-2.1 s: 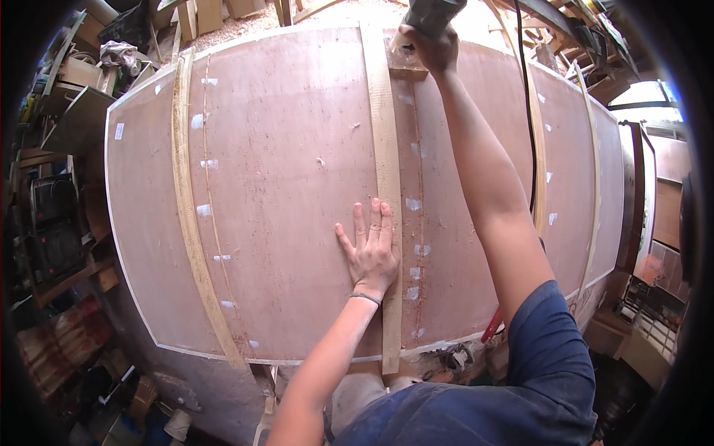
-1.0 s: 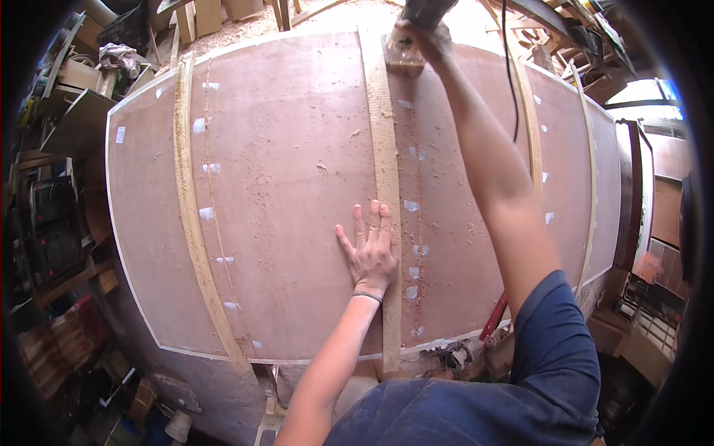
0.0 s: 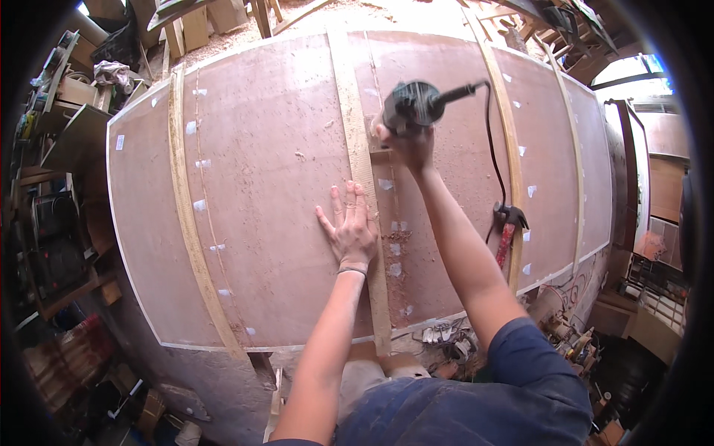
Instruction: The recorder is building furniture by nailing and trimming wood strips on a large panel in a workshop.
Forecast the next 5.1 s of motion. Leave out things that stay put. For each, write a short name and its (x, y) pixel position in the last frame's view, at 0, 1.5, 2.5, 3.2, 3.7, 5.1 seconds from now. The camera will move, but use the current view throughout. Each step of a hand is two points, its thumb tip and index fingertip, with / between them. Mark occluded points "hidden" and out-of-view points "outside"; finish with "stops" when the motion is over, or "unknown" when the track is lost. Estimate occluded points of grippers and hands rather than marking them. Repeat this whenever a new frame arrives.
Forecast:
teal corded trim router: (408, 111) (546, 352) (546, 283) (548, 275) (555, 276) (550, 264)
left hand: (366, 208)/(358, 183) (351, 201)/(345, 177) (480, 257)/(476, 236) (503, 248)/(503, 228) stops
right hand: (381, 124)/(390, 118) (528, 342)/(555, 324) (532, 295)/(541, 274) (525, 288)/(533, 271) (532, 285)/(539, 267) (530, 267)/(539, 258)

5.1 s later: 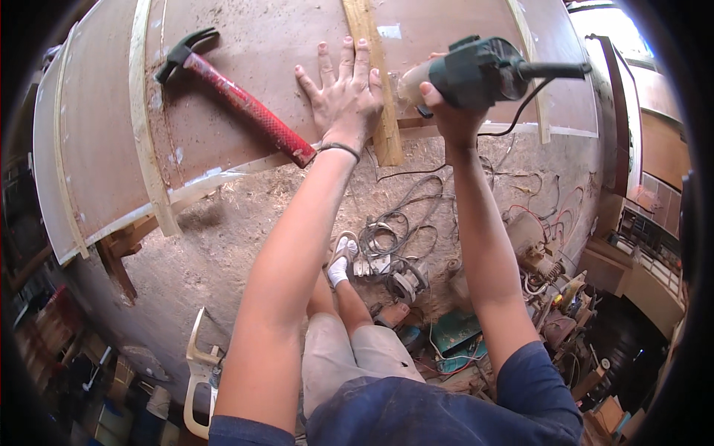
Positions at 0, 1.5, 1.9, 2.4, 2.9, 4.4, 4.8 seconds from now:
teal corded trim router: (466, 76) outside outside outside outside outside outside
left hand: (372, 70)/(358, 38) (374, 95)/(359, 62) (377, 108)/(361, 74) unknown
right hand: (421, 82)/(437, 67) outside outside outside outside outside outside

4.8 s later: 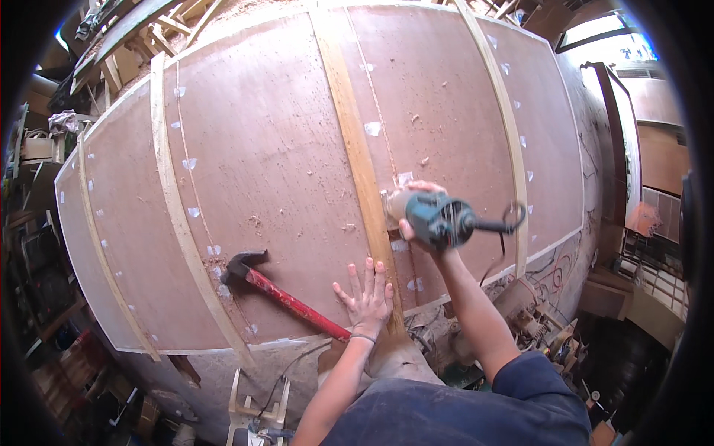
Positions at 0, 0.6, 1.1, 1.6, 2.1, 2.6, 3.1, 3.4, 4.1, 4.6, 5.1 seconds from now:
teal corded trim router: (433, 217) (410, 115) (421, 209) (526, 347) (570, 295) (552, 246) (553, 240) (549, 251) (555, 253) (547, 256) (558, 258)
right hand: (398, 220)/(417, 183) (380, 131)/(391, 113) (393, 217)/(404, 196) (502, 342)/(535, 318) (557, 290)/(571, 275) (537, 259)/(546, 239) (538, 253)/(542, 236) (543, 253)/(549, 244) (542, 255)/(550, 241) stops

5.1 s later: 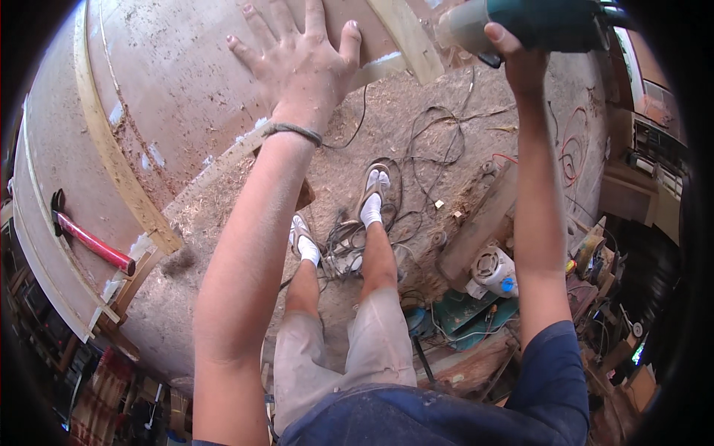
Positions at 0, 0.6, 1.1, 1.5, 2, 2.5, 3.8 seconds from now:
teal corded trim router: (524, 25) outside outside outside hidden hidden hidden
left hand: (349, 26)/outside (350, 37)/outside (347, 47)/(311, 7) (348, 55)/(311, 16) outside outside outside
right hand: (490, 24)/outside outside outside outside outside unknown

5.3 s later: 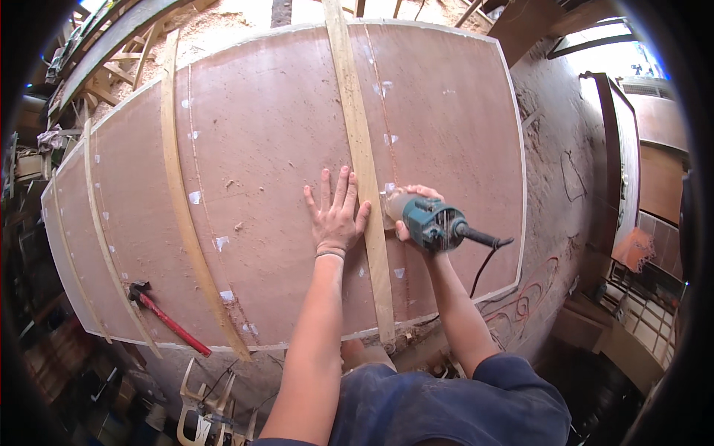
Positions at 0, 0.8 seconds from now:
teal corded trim router: (427, 221) (424, 173)
right hand: (396, 220)/(417, 187) (390, 186)/(403, 170)

